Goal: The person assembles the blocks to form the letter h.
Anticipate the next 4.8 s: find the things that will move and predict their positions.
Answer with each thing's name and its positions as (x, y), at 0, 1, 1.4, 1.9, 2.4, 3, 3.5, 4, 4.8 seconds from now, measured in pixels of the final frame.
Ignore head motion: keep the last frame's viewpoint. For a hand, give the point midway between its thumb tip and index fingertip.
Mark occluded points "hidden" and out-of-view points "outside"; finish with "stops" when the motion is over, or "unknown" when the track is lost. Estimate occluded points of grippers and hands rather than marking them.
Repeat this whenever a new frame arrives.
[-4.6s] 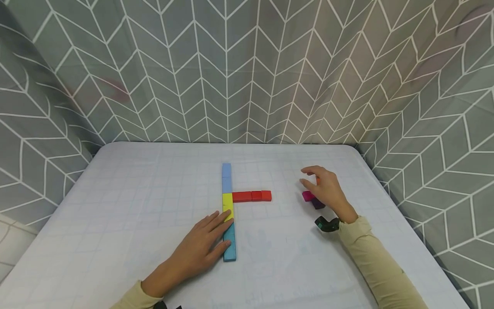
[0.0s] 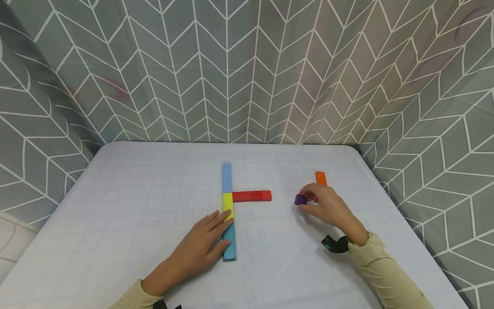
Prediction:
small purple block: (301, 200) (282, 202) (276, 203) (271, 204) stops
right hand: (299, 204) (280, 206) (273, 207) (268, 207) (265, 208) (266, 206) (283, 195) (295, 194) (311, 195)

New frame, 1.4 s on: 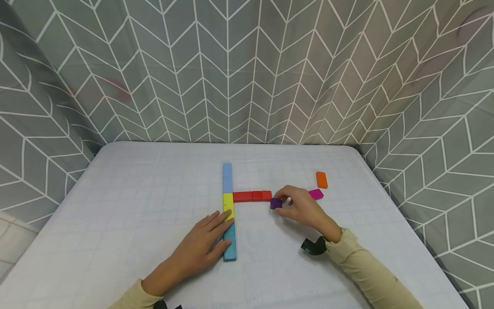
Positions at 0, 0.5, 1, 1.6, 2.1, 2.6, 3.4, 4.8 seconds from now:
right hand: (274, 207) (269, 207) (266, 208) (266, 207) (283, 195) (296, 195) (311, 195) (310, 195)

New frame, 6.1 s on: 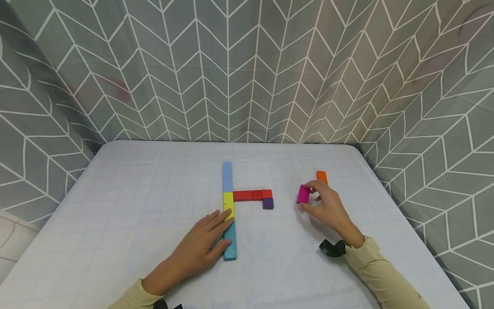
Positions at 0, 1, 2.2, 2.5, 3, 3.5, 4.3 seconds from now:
magenta rectangular block: (303, 195) (294, 201) (274, 219) stops
right hand: (302, 197) (292, 204) (269, 223) (268, 223) (268, 223) (267, 225) (271, 219)

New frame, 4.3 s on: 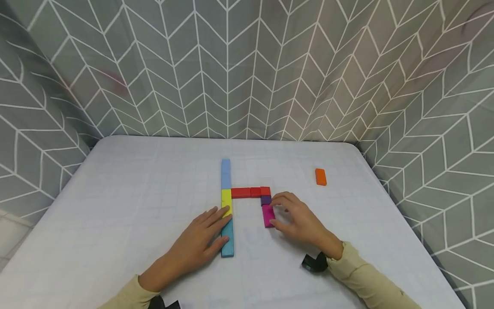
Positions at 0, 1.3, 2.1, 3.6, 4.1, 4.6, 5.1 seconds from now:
orange rectangular block: (320, 177) (320, 177) (320, 177) (313, 180) (307, 183) (300, 191) (295, 197)
right hand: (270, 217) (321, 177) (320, 178) (313, 182) (308, 185) (301, 192) (295, 198)

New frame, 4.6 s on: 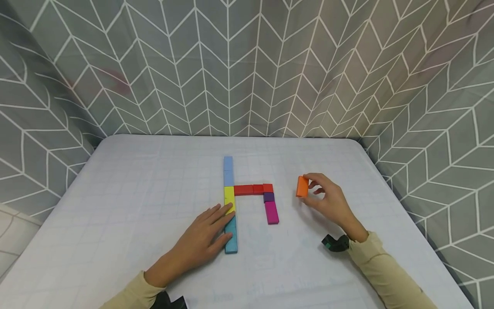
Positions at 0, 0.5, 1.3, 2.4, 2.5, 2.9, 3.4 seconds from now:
orange rectangular block: (303, 187) (298, 193) (287, 208) (278, 227) (278, 228) (277, 233) (276, 234)
right hand: (304, 188) (297, 195) (284, 211) (275, 231) (275, 232) (274, 237) (273, 238)

